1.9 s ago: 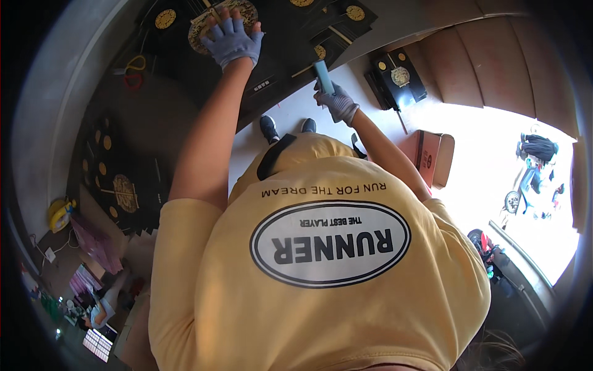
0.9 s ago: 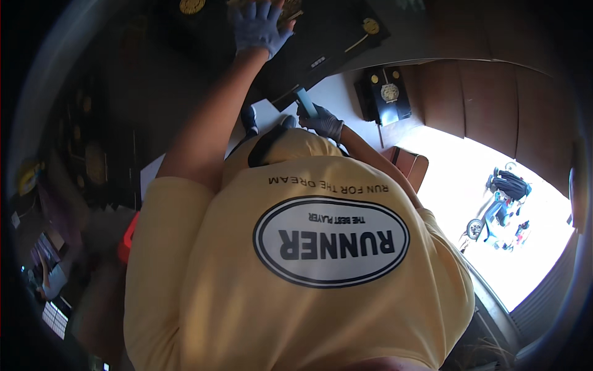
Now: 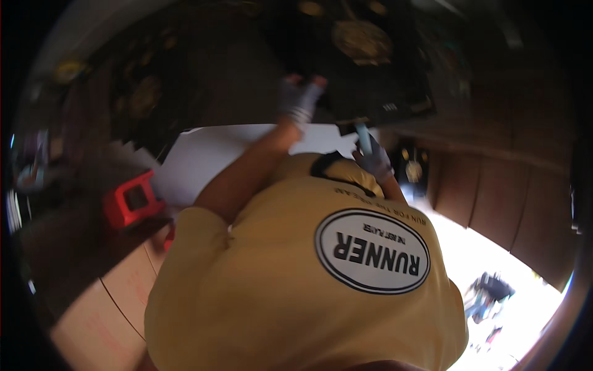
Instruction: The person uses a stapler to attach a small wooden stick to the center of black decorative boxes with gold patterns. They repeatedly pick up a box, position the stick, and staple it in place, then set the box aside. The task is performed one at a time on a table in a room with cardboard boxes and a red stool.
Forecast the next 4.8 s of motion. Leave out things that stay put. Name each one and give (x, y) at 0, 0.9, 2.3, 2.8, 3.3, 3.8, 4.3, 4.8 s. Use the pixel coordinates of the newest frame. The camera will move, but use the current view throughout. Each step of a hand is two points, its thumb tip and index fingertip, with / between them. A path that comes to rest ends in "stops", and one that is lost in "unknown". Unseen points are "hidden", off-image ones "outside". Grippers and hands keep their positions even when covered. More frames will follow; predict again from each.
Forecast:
light blue stapler: (364, 139) (374, 157) (400, 129) (402, 129) (412, 130) (416, 127) (394, 125) (385, 122)
bundle of flat black and gold boxes: (366, 58) (173, 88) stops
bundle of flat black and gold boxes: hidden (373, 28) (363, 79) (365, 75) stops
left hand: (330, 80)/(308, 74) (259, 44)/(251, 23) (361, 97)/(381, 66) (361, 96)/(379, 60) (361, 98)/(378, 61) unknown
right hand: (353, 152)/(359, 138) (360, 170)/(359, 162) (385, 136)/(388, 131) (386, 134)/(389, 130) (396, 135)/(400, 129) (399, 131)/(402, 127) (387, 132)/(393, 130) (371, 130)/(369, 133)

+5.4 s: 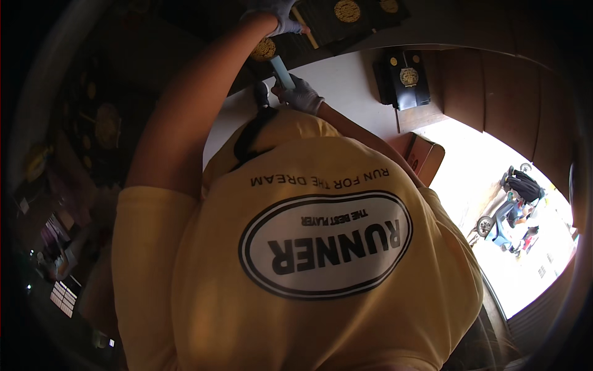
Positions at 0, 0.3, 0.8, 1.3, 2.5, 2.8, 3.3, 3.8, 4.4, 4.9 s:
light blue stapler: (283, 73) (277, 70) (360, 49) (403, 29) (376, 59) (369, 67) (349, 69) (379, 45) (301, 86) (311, 89)
bundle of flat black and gold boxes: (295, 3) (294, 3) outside (285, 19) (277, 16) (277, 19) (284, 25) (295, 13) (286, 6) outside
right hand: (272, 94)/(273, 86) (274, 87)/(282, 84) (344, 52)/(336, 50) (390, 39)/(396, 34) (357, 67)/(355, 64) (354, 79)/(357, 72) (335, 80)/(339, 80) (362, 60)/(364, 60) (292, 106)/(296, 100) (306, 107)/(311, 87)

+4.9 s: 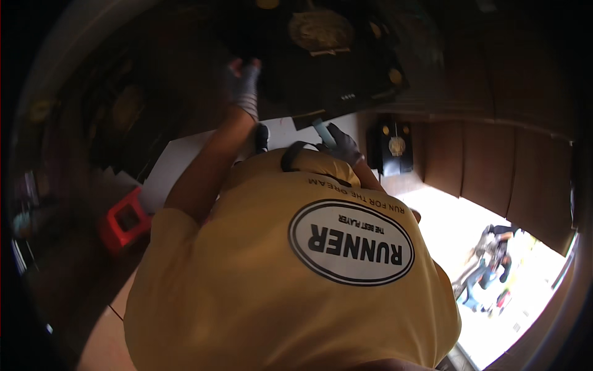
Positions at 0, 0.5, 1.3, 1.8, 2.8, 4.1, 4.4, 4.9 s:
light blue stapler: (324, 134) (335, 131) (348, 156) (378, 122) (358, 116) (377, 111) (370, 107) (365, 112)
bundle of flat black and gold boxes: (324, 51) (183, 45) (139, 117) stops
bundle of flat black and gold boxes: hidden (324, 7) (322, 30) (316, 70) (318, 66) (320, 64) stops
left hand: (267, 56)/(249, 53) (153, 122)/(148, 119) (335, 47)/(334, 22) (317, 90)/(326, 50) (317, 83)/(330, 41) (309, 97)/(326, 72) (317, 96)/(331, 70) (320, 96)/(335, 69)
right hand: (316, 147)/(324, 132) (323, 152)/(320, 144) (332, 170)/(331, 162) (361, 131)/(364, 125) (343, 125)/(346, 119) (366, 106)/(361, 103) (357, 105)/(353, 101) (350, 111)/(349, 105)

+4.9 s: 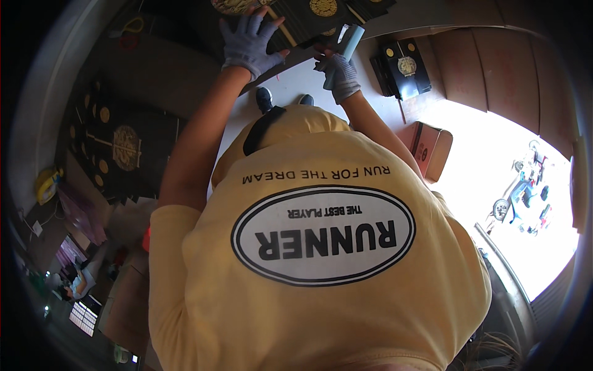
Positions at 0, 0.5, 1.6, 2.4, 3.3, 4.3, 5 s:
light blue stapler: (347, 46) (355, 24) (338, 23) (327, 35) (360, 27) (292, 69) (319, 31)
bundle of flat black and gold boxes: (269, 15) outside (266, 2) (268, 9) outside outside outside
left hand: (285, 51)/(285, 16) (254, 7)/outside outside (274, 24)/outside (276, 28)/outside (300, 25)/outside (298, 19)/outside
right hand: (328, 53)/(326, 45) (331, 36)/(338, 26) (314, 28)/(318, 21) (310, 43)/(307, 37) (347, 45)/(349, 35) (285, 89)/(288, 84) (305, 41)/(300, 45)

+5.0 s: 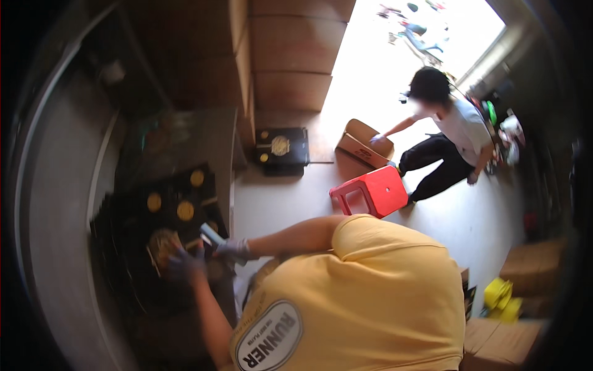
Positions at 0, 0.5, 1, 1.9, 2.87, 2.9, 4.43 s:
light blue stapler: (213, 237) (145, 189) (242, 247) (253, 232) (247, 237) (247, 238) (223, 203)
bundle of flat black and gold boxes: (169, 255) (186, 254) (179, 259) (179, 259) (180, 261) (180, 261) (187, 257)
left hand: (200, 243)/(172, 239) (194, 253)/(182, 235) (177, 250)/(161, 244) (176, 253)/(160, 248) (175, 253)/(161, 248) (175, 253)/(161, 248) (180, 234)/(151, 237)
right hand: (215, 251)/(218, 253) (159, 206)/(161, 195) (255, 258)/(251, 248) (253, 251)/(253, 249) (252, 257)/(246, 251) (252, 257)/(247, 251) (235, 218)/(238, 214)

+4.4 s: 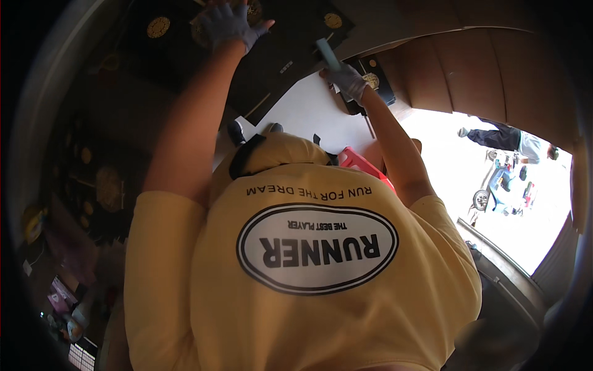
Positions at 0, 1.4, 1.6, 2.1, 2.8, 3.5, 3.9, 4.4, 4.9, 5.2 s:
light blue stapler: (328, 56) (278, 96) (268, 114) (203, 157) (109, 220) (115, 207) (118, 222) (132, 227) (125, 241) (122, 257)
bundle of flat black and gold boxes: (248, 45) (236, 8) stops
left hand: (272, 23)/outside (290, 143)/(280, 101) (269, 154)/(254, 121) (220, 191)/(205, 160) (117, 252)/(134, 239) (108, 218)/(122, 197) (109, 223)/(121, 207) (112, 222)/(121, 212) (112, 242)/(118, 226) (115, 261)/(116, 238)
right hand: (320, 75)/(322, 76) (272, 128)/(263, 108) (257, 146)/(249, 124) (226, 205)/(196, 170) (122, 237)/(112, 243) (85, 171)/(86, 172) (83, 73)/(83, 67) (97, 70)/(97, 65) (120, 57)/(115, 53) (127, 85)/(118, 87)

